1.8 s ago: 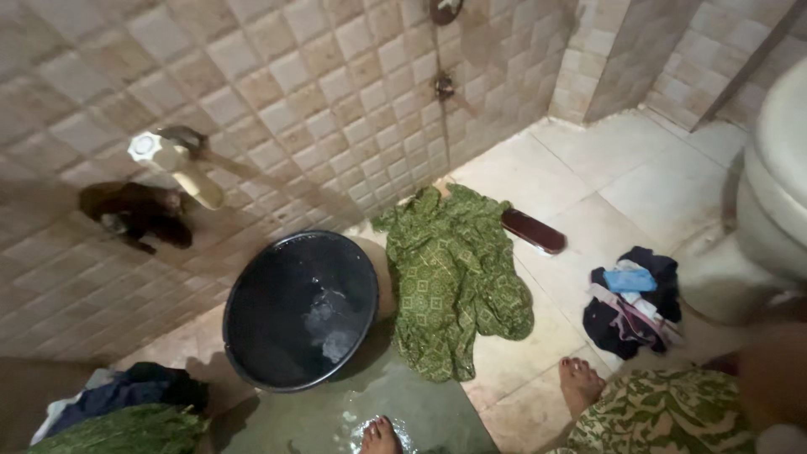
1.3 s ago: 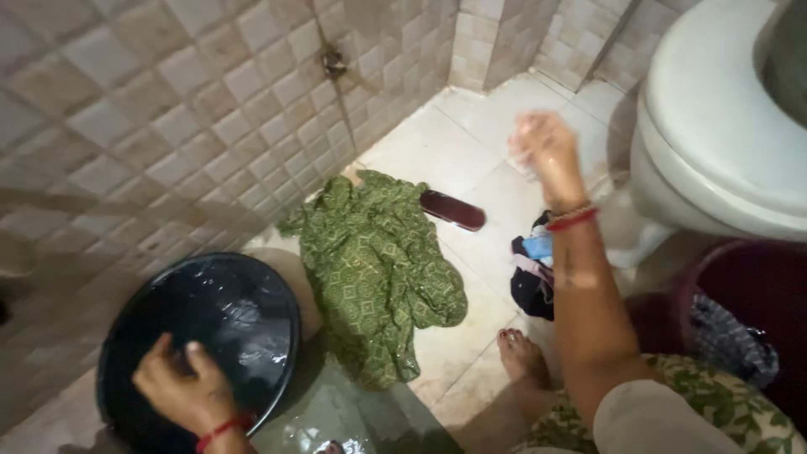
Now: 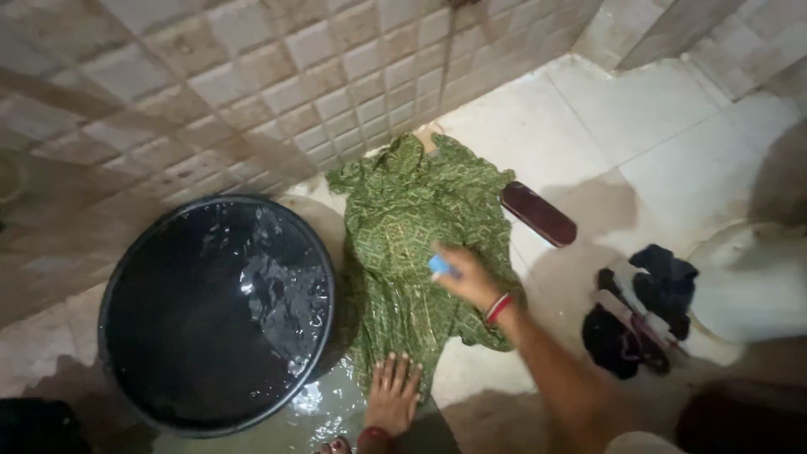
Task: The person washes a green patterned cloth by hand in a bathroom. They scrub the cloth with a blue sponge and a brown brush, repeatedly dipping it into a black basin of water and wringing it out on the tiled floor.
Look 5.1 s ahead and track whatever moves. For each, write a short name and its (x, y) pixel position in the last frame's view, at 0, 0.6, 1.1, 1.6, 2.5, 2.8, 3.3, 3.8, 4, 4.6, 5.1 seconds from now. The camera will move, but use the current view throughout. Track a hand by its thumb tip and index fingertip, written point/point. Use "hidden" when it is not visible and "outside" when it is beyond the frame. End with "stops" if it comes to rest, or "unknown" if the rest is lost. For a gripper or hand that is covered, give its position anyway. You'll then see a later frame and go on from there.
green patterned cloth: (416, 246) (433, 242) (435, 239) (439, 244) (445, 251) (454, 260) (448, 257) (445, 258) (447, 256) stops
blue sponge-like soap bar: (443, 266) (395, 295) (363, 316) (431, 264) (455, 262) (384, 350) (371, 321) (369, 287) (378, 334) (399, 340) (413, 296)
left hand: (418, 395)/(418, 362) (413, 391)/(415, 364) (415, 394)/(416, 367) (428, 370)/(425, 366) (430, 353)/(420, 323) (423, 431)/(427, 399) (419, 427)/(418, 400) (418, 428)/(415, 392) (418, 425)/(416, 387) (419, 427)/(420, 390) (423, 426)/(422, 384)
right hand: (433, 279)/(432, 245) (392, 310)/(387, 299) (366, 334)/(373, 329) (428, 280)/(422, 262) (444, 275)/(446, 258) (393, 367)/(381, 369) (372, 332)/(370, 323) (372, 310)/(368, 293) (383, 347)/(376, 341) (413, 352)/(397, 345) (417, 306)/(415, 295)

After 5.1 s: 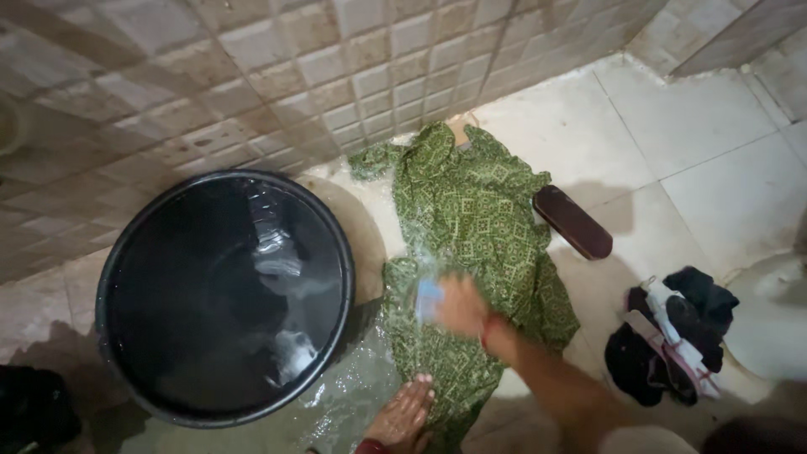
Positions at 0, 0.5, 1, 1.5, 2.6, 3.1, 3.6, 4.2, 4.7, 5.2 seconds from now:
green patterned cloth: (473, 262) (466, 260) (467, 252) (446, 219) (437, 246) (437, 239) (434, 239) (438, 270) (441, 278) (446, 274)
blue sponge-like soap bar: (429, 299) (456, 255) (511, 244) (480, 228) (431, 299) (415, 261) (456, 236) (464, 219) (395, 305) (391, 294)
left hand: (427, 436)/(430, 392) (433, 423)/(437, 393) (410, 291)/(403, 266) (402, 269)/(400, 246) (421, 403)/(420, 370) (424, 403)/(422, 368) (454, 326)/(451, 323) (469, 408)/(468, 388) (401, 392)/(399, 382) (404, 398)/(400, 392)
right hand: (431, 310)/(429, 298) (455, 272)/(452, 250) (508, 239)/(502, 224) (471, 247)/(472, 225) (429, 317)/(419, 307) (410, 271)/(424, 264) (444, 254)/(446, 232) (456, 238)/(458, 214) (389, 313)/(385, 305) (393, 313)/(386, 289)

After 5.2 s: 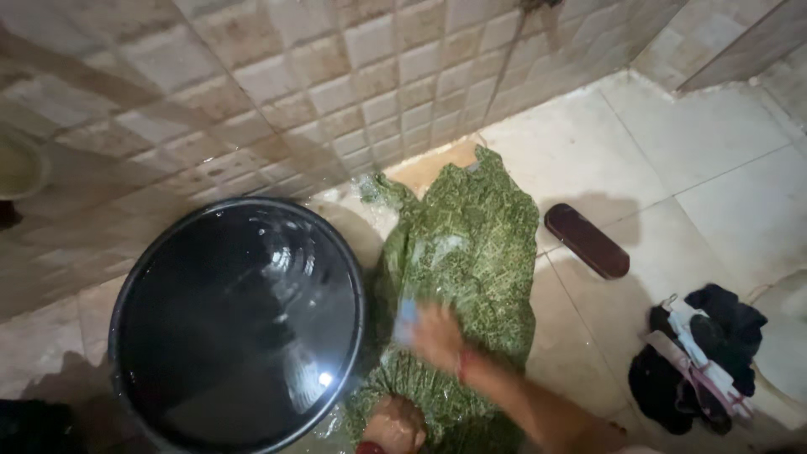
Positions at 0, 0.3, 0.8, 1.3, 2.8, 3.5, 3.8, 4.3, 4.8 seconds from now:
green patterned cloth: (460, 296) (451, 302) (463, 306) (459, 320) (450, 322) (437, 317) (448, 321) (452, 336) (460, 372)
blue sponge-like soap bar: (406, 322) (478, 224) (446, 279) (423, 289) (516, 254) (646, 333) stops
left hand: (420, 429)/(415, 422) (418, 427)/(416, 416) (440, 376)/(432, 369) (433, 428)/(423, 417) (429, 424)/(423, 415) (437, 409)/(434, 382) (430, 285)/(415, 268) (432, 286)/(420, 253) (438, 337)/(422, 302)
right hand: (407, 340)/(399, 315) (464, 239)/(466, 217) (442, 287)/(436, 284) (417, 300)/(419, 294) (509, 271)/(516, 251) (449, 409)/(443, 377) (439, 277)/(439, 258) (446, 263)/(431, 240) (464, 304)/(432, 285)

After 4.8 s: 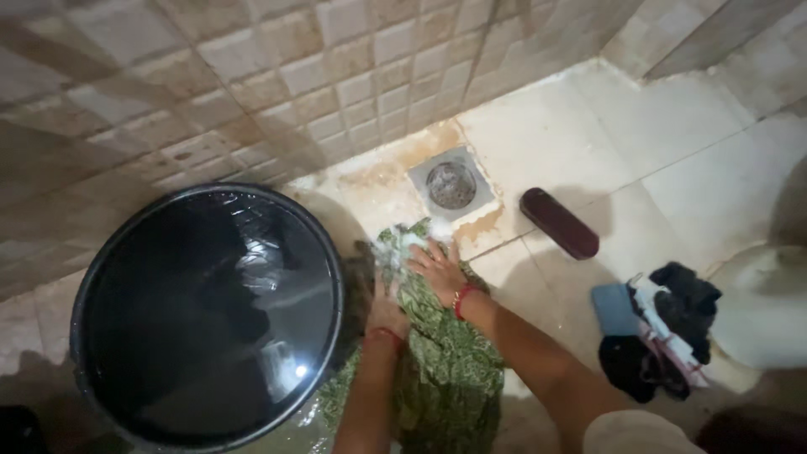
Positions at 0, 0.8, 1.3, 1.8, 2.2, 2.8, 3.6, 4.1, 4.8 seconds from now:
green patterned cloth: (435, 347) (415, 387) (436, 276) (426, 271) (426, 271) (404, 261) (413, 248) (413, 237) (423, 227)
blue sponge-like soap bar: (615, 309) (615, 309) (615, 309) (615, 309) (594, 296) (416, 315) (379, 264) (383, 281) (437, 252)
left hand: (414, 311)/(398, 279) (437, 421)/(415, 399) (427, 322)/(415, 284) (277, 351)/(272, 348) (318, 309)/(314, 311) (382, 423)/(381, 399) (384, 427)/(379, 416) (382, 416)/(376, 404) (413, 310)/(411, 280)
right hand: (439, 280)/(408, 263) (433, 345)/(418, 353) (453, 294)/(458, 277) (531, 373)/(513, 365) (610, 316)/(618, 294) (423, 337)/(421, 318) (374, 288)/(380, 282) (385, 299)/(382, 290) (432, 267)/(431, 246)

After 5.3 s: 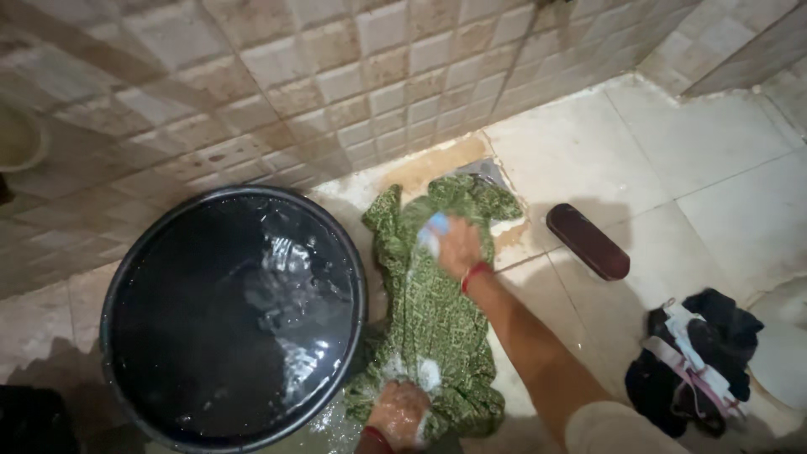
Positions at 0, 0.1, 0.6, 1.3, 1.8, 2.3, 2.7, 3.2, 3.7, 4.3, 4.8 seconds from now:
green patterned cloth: (435, 309) (435, 307) (446, 301) (440, 335) (438, 339) (448, 360) (457, 352) (459, 366) (441, 421) (429, 406) (442, 211)
blue sponge-like soap bar: (435, 231) (442, 219) (452, 273) (562, 263) (678, 337) stops
left hand: (419, 428)/(421, 404) (422, 429)/(424, 402) (461, 362)/(459, 341) (444, 414)/(448, 407) (456, 384)/(449, 347) (421, 281)/(421, 255) (442, 301)/(430, 266) (433, 310)/(430, 275) outside/(446, 417) (451, 421)/(441, 389) (415, 329)/(450, 298)
right hand: (431, 251)/(424, 241) (433, 238)/(434, 220) (446, 291)/(446, 272) (546, 267)/(548, 250) (458, 263)/(472, 238) (436, 302)/(429, 269) (436, 298)/(430, 264) (445, 299)/(429, 269) outside/(445, 424) (452, 403)/(432, 377) (503, 293)/(482, 253)

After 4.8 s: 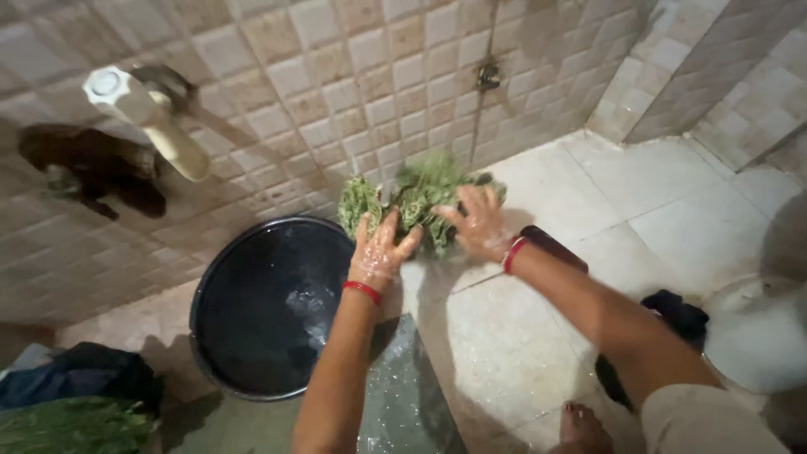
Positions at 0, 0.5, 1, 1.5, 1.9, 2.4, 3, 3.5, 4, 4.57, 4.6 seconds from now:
green patterned cloth: (419, 204) (444, 254) (451, 232) (466, 260) (465, 262) (467, 263) (454, 248) (468, 252) (448, 237) (453, 246) (453, 246)
brown scrub brush: (554, 252) (554, 252) (554, 252) (554, 252) (554, 252) (554, 252) (554, 252) (532, 253) (517, 246) (460, 284) (460, 284)
left hand: (399, 259)/(417, 237) (308, 313)/(297, 312) (435, 310)/(426, 299) (372, 336)/(371, 351) (406, 367)/(396, 362) (394, 359)/(377, 361) (383, 378)/(379, 377) (460, 337)/(456, 320) (457, 321)/(455, 302) (309, 286)/(321, 293) (328, 282)/(339, 289)
right hand: (455, 245)/(438, 218) (536, 317)/(525, 302) (452, 307)/(445, 300) (546, 293)/(546, 290) (527, 308)/(529, 306) (531, 308)/(534, 301) (516, 238)/(517, 238) (536, 263)/(536, 235) (516, 259)/(521, 225) (465, 297)/(456, 255) (464, 295)/(456, 254)

